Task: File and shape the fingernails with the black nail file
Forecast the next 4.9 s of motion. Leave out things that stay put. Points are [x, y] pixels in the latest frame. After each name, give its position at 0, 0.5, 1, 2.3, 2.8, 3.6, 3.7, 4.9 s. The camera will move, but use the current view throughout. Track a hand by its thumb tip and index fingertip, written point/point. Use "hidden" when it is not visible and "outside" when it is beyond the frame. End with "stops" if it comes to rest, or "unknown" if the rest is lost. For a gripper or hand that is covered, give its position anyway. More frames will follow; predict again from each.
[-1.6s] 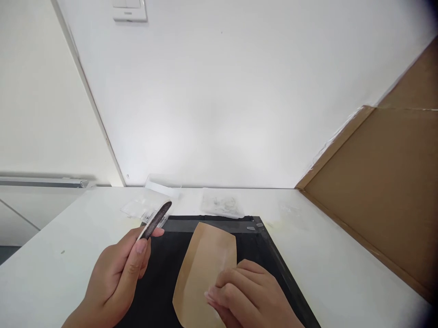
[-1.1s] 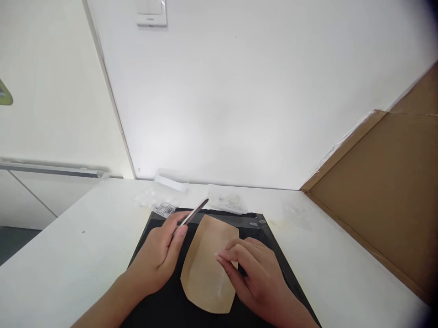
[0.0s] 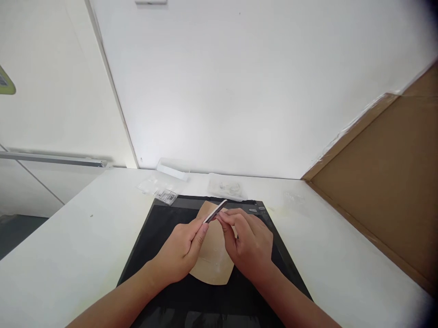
left hand: [209, 227]/[219, 222] [210, 229]/[220, 223] [208, 227]/[217, 222] [209, 228]/[216, 226] [208, 232]/[214, 222] [200, 238]/[209, 220] stops

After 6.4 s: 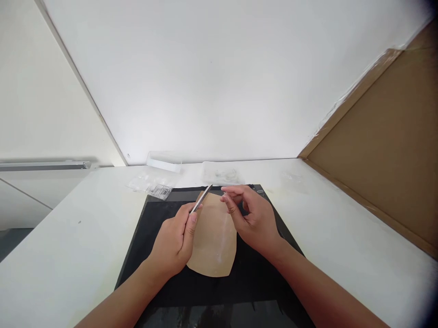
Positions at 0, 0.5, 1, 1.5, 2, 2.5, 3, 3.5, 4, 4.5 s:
black nail file: [201, 200] [198, 200] [198, 199] [197, 199] [196, 199] [196, 199] [196, 199] [195, 199] [195, 199] [190, 196]
clear artificial nail tip: [223, 197] [215, 200] [225, 199] [276, 179] hidden hidden hidden hidden hidden hidden
left hand: [193, 216]/[200, 205] [191, 217]/[197, 206] [191, 215]/[197, 206] [191, 215]/[196, 206] [192, 212]/[197, 207] [191, 213]/[195, 206] [191, 215]/[195, 207] [190, 213]/[195, 206] [190, 212]/[194, 204] [186, 208]/[191, 203]
right hand: [225, 198]/[223, 191] [219, 204]/[216, 201] [227, 198]/[229, 197] [276, 176]/[276, 177] [303, 176]/[296, 164] [259, 180]/[259, 175] [264, 176]/[259, 171] [259, 183]/[259, 178] [258, 186]/[262, 179] unknown

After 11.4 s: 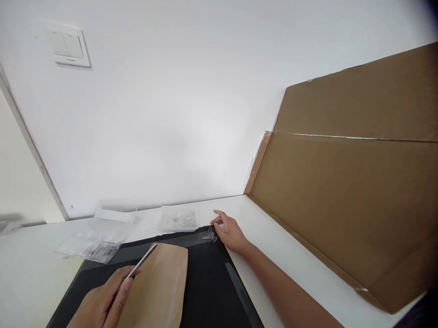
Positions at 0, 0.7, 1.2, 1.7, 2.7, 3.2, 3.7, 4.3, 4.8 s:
black nail file: hidden [142, 260] [144, 260] [142, 260] [142, 264] [134, 257] [130, 250] [126, 247] [120, 247]
right hand: [216, 224]/[213, 211] [215, 227]/[210, 219] [215, 228]/[210, 224] [215, 229]/[210, 225] [215, 229]/[210, 225] [217, 229]/[210, 226] [216, 230]/[211, 227] [217, 217]/[207, 223] [172, 218]/[170, 213]

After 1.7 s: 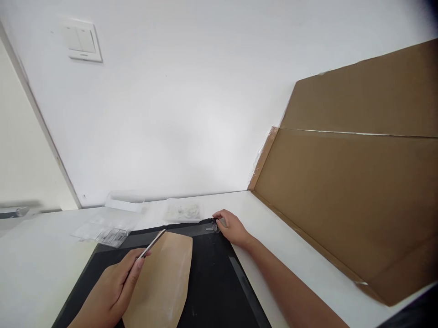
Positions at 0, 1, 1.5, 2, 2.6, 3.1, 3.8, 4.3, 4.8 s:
black nail file: [151, 244] [151, 247] [143, 241] [140, 235] [136, 232] [131, 232] [136, 234] [131, 232] [131, 230]
left hand: [142, 261]/[152, 251] [141, 264]/[150, 253] [135, 260]/[142, 249] [131, 254]/[138, 243] [126, 249]/[137, 243] [121, 248]/[132, 242] [125, 249]/[134, 243] [123, 247]/[131, 240] [122, 247]/[130, 240]
right hand: [218, 221]/[213, 217] [219, 221]/[214, 217] [220, 221]/[214, 218] [220, 222]/[214, 219] [220, 210]/[211, 215] [177, 209]/[176, 204] [188, 218]/[186, 215] [190, 205]/[189, 209] [189, 197]/[188, 203]

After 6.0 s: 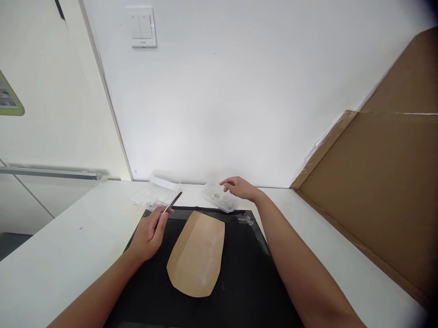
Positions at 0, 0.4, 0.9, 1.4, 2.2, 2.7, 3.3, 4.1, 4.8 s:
black nail file: [172, 203] [173, 203] [175, 206] [180, 208] [194, 221] [199, 228] stops
clear artificial nail tip: hidden [222, 182] [223, 173] [214, 173] [206, 232] [206, 226] [198, 231] [199, 231] [206, 224]
left hand: [166, 216]/[171, 211] [166, 216]/[172, 211] [169, 217]/[174, 214] [172, 220]/[181, 218] [185, 233]/[192, 235] [192, 241]/[205, 237] [191, 239]/[200, 242] [192, 237]/[201, 244] [192, 237]/[201, 240]
right hand: [224, 185]/[220, 186] [223, 179]/[221, 177] [222, 169]/[227, 176] [215, 170]/[221, 182] [209, 230]/[210, 237] [211, 227]/[209, 231] [206, 228]/[207, 235] [205, 227]/[206, 233] [208, 225]/[208, 229]

